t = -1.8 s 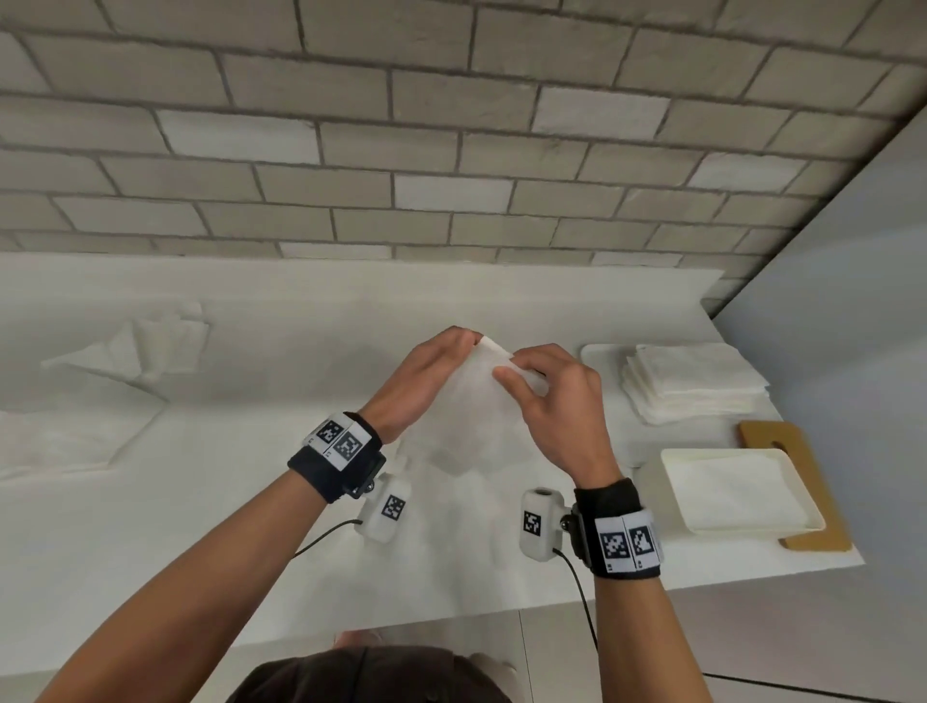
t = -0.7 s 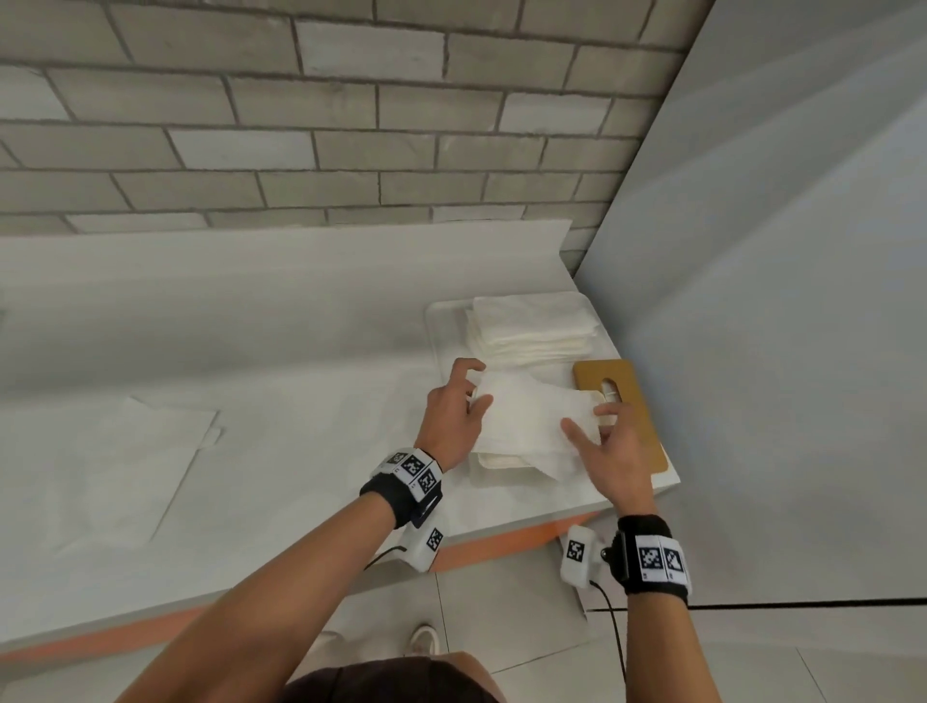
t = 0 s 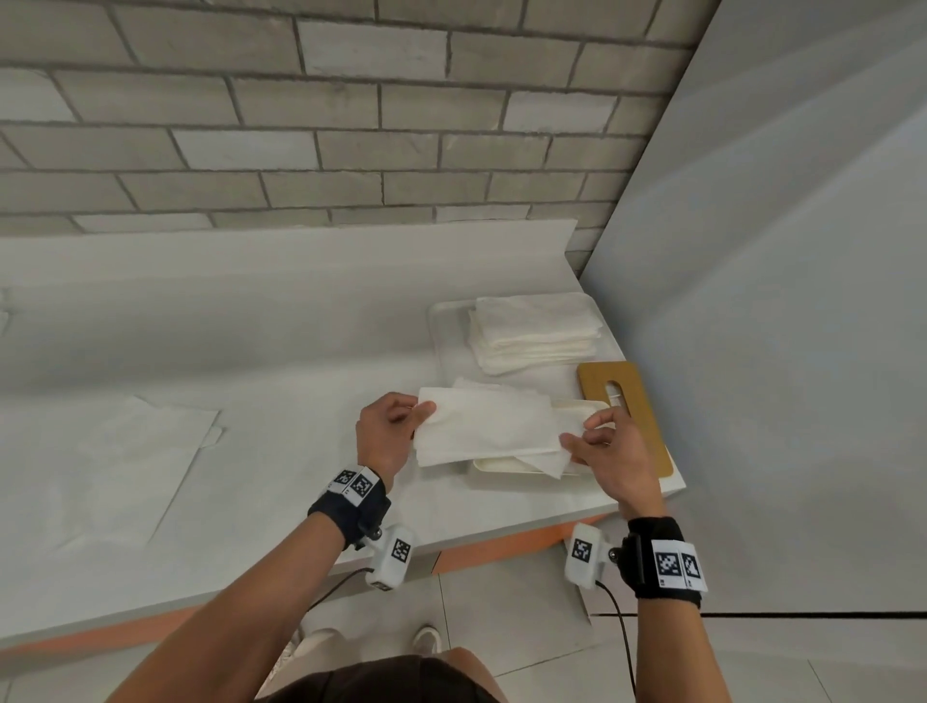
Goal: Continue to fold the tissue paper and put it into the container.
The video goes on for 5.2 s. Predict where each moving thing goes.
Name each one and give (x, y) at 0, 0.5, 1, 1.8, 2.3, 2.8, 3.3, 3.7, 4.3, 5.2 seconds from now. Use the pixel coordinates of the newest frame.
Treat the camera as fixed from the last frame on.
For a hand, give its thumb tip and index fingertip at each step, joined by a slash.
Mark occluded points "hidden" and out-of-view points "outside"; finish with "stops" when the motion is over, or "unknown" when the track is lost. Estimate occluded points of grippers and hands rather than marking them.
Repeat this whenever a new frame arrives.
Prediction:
white tissue sheet: (492, 423) (408, 367) (521, 398) (544, 435) (558, 434) (558, 434) (558, 434) (558, 434) (558, 434) hidden
white tissue sheet: (130, 470) (130, 470) (130, 470) (130, 470) (130, 470) (130, 470) (82, 438) (33, 366) (57, 349) (540, 434)
left hand: (433, 407)/(422, 410) (375, 329)/(373, 335) (528, 363)/(523, 360) (498, 426)/(504, 394) (290, 403)/(291, 401) (132, 442)/(110, 424) (86, 400)/(70, 417) (64, 330)/(56, 325) (87, 274)/(83, 261) (486, 413)/(484, 381)
right hand: (564, 438)/(587, 429) (595, 439)/(603, 416) (572, 404)/(609, 339) (594, 429)/(606, 407) (485, 442)/(487, 441) (194, 423)/(215, 406) (169, 429)/(184, 424) (94, 364)/(98, 359) (118, 320)/(126, 308) (593, 421)/(611, 429)

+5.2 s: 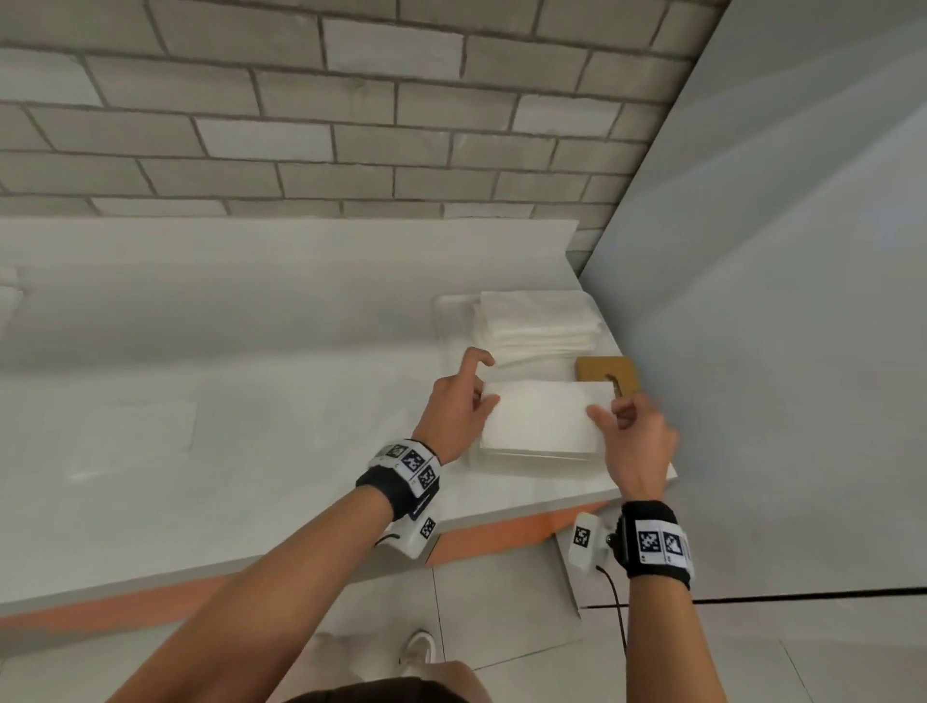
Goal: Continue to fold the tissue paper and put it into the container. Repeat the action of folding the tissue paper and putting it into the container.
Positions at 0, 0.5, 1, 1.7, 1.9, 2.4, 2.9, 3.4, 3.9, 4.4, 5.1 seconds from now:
white tissue sheet: (133, 439) (133, 439) (133, 443) (320, 421) (440, 398) (573, 421) (578, 413) (576, 418) (564, 410) (564, 410) hidden
left hand: (492, 397)/(491, 366) (428, 408)/(426, 397) (149, 463)/(151, 440) (360, 386)/(361, 393) (434, 395)/(440, 370) (526, 451)/(528, 414) (529, 413)/(518, 407) (552, 424)/(549, 421) (504, 434)/(528, 416) (400, 386)/(398, 378) outside
right hand: (593, 407)/(609, 415) (510, 426)/(517, 417) (437, 400)/(441, 395) (360, 399)/(376, 409) (467, 391)/(468, 388) (609, 402)/(612, 393) (593, 418)/(628, 384) (571, 427)/(571, 414) (560, 429)/(549, 413) (434, 374)/(435, 357) (33, 399)/(20, 399)

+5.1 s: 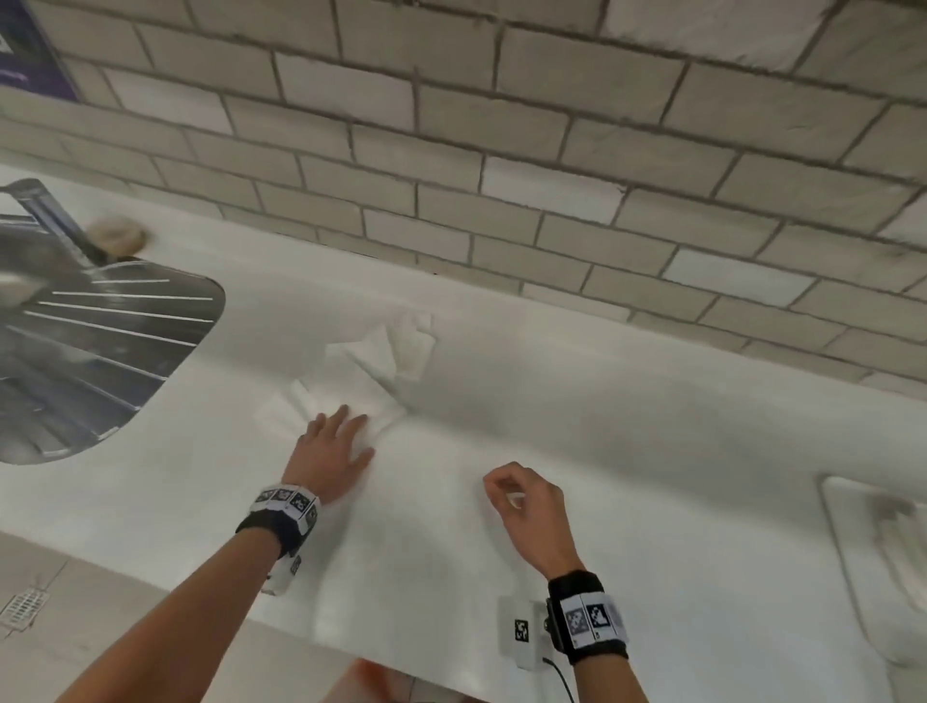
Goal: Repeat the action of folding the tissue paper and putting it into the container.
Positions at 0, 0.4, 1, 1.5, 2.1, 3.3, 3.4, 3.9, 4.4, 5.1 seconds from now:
white tissue sheet: (336, 399) (391, 415) (412, 386) (399, 445) (463, 435) (503, 442) stops
white tissue sheet: hidden hidden hidden hidden (425, 470) (417, 428) (424, 412) (396, 392) (361, 399) (392, 399)
left hand: (372, 450)/(362, 416) (400, 447)/(393, 464) (413, 370)/(411, 370) (397, 429)/(400, 441) (444, 406)/(445, 403) (419, 429)/(413, 399) (424, 399)/(416, 396) (387, 387)/(384, 374) (356, 383)/(354, 369) (383, 364)/(392, 373)
right hand: (488, 487)/(485, 487) (425, 448)/(431, 430) (464, 400)/(492, 383) (435, 469)/(431, 443) (491, 450)/(494, 452) (444, 406)/(449, 410) (455, 390)/(462, 390) (434, 474)/(436, 462) (406, 472)/(415, 474) (414, 427)/(420, 427)

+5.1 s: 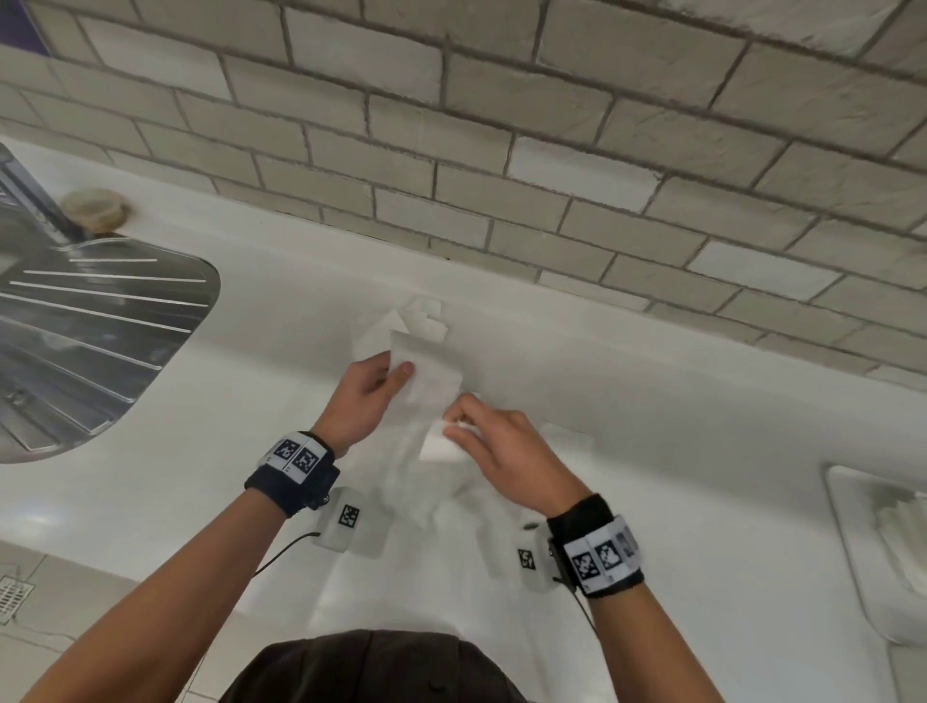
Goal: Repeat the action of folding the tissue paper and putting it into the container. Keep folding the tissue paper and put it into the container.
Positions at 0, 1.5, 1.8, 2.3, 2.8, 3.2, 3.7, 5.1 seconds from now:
white tissue sheet: (424, 399) (581, 450) (559, 479) (586, 463) hidden hidden hidden hidden
white tissue sheet: (465, 408) (465, 408) (465, 408) (526, 449) (579, 476) (580, 456) (580, 456) hidden
white tissue sheet: (377, 335) (377, 335) (377, 335) (377, 335) (377, 335) (377, 335) (422, 382) (558, 477)
white tissue sheet: (426, 320) (426, 320) (426, 320) (426, 320) (426, 320) (426, 320) (451, 382) (467, 456)
left hand: (410, 360)/(417, 368) (531, 417)/(532, 404) (440, 439)/(398, 420) (517, 444)/(508, 417) (549, 473)/(544, 442) (527, 431)/(521, 413) (406, 403)/(405, 388) (458, 455)/(461, 429)
right hand: (449, 428)/(454, 428) (603, 467)/(616, 449) (573, 496)/(575, 482) (574, 472)/(585, 464) (581, 505)/(583, 487) (572, 509)/(582, 495) (514, 457)/(524, 449) (593, 485)/(592, 485)

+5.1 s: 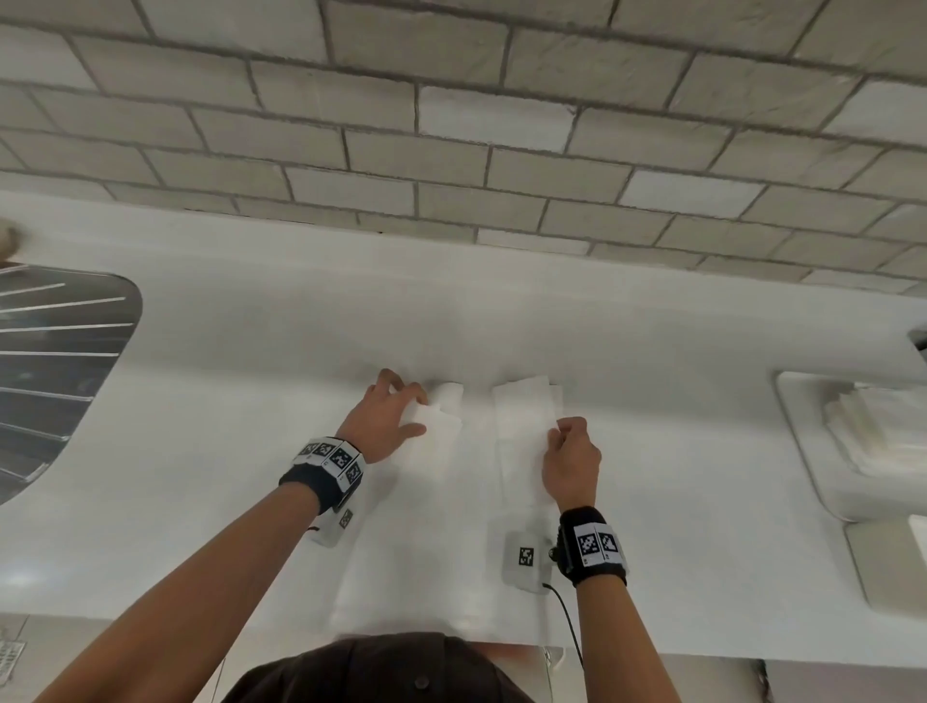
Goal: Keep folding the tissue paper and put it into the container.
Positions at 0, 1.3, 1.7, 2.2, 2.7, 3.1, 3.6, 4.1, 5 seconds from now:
white tissue sheet: (433, 428) (421, 413) (420, 422) (520, 409) (538, 445) (538, 424) hidden hidden hidden
small bundle of folded tissues: hidden hidden hidden hidden hidden hidden (518, 448) (522, 443) (553, 463)
left hand: (423, 429)/(422, 403) (400, 421)/(382, 380) (401, 430)/(387, 396) (525, 390)/(534, 359) (525, 467)/(529, 453) (525, 470)/(523, 453) (499, 440)/(507, 405) (491, 456)/(484, 431) (512, 468)/(515, 456)
right hand: (559, 433)/(558, 432) (568, 443)/(573, 435) (559, 451)/(575, 431) (559, 381)/(560, 363) (556, 438)/(559, 413) (546, 447)/(588, 446) (541, 469)/(547, 447) (559, 463)/(577, 440) (596, 487)/(600, 455)

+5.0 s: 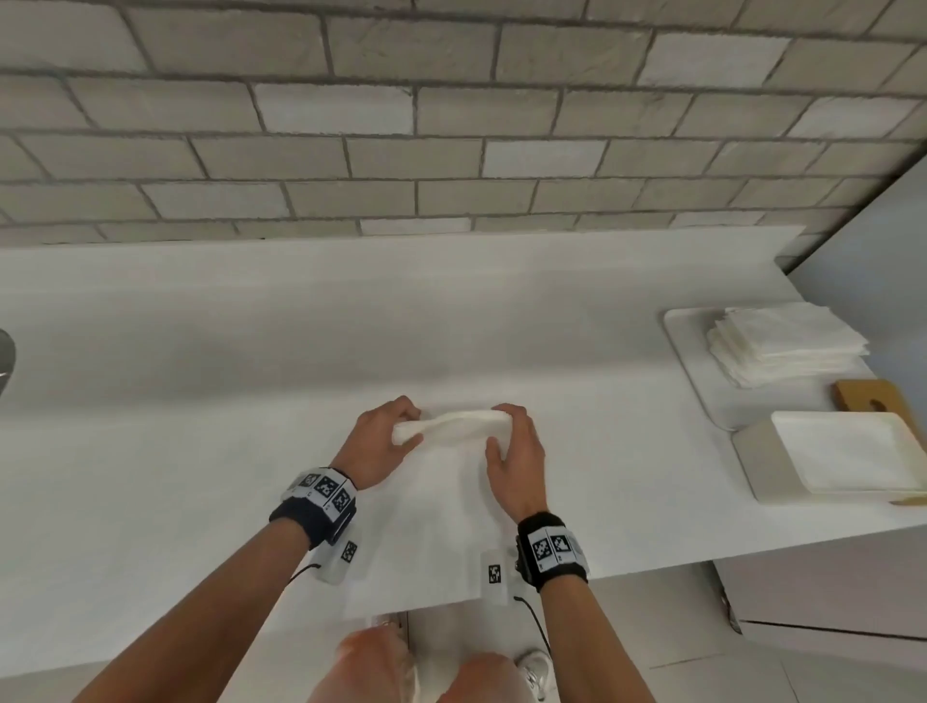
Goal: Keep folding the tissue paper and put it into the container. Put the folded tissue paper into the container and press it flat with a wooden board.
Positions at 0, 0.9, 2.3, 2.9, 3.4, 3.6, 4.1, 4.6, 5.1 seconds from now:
small bundle of folded tissues: (452, 428) (926, 455) (841, 462) stops
thick stack of folded tissues: (786, 342) (786, 342) (786, 342) (786, 342) (786, 342) (786, 342) (786, 342) (783, 337) (894, 314)
left hand: (415, 440)/(414, 428) (906, 446)/(898, 416) (797, 459)/(805, 445) (794, 473)/(797, 429) (848, 354)/(826, 337) (798, 365)/(780, 335) (785, 356)/(768, 338) (807, 313)/(781, 309) (888, 309)/(888, 283)
right hand: (497, 443)/(494, 412) outside (880, 464)/(850, 438) (901, 455)/(857, 422) (896, 350)/(879, 330) (825, 352)/(804, 315) (803, 355)/(783, 331) (803, 323)/(794, 312) outside

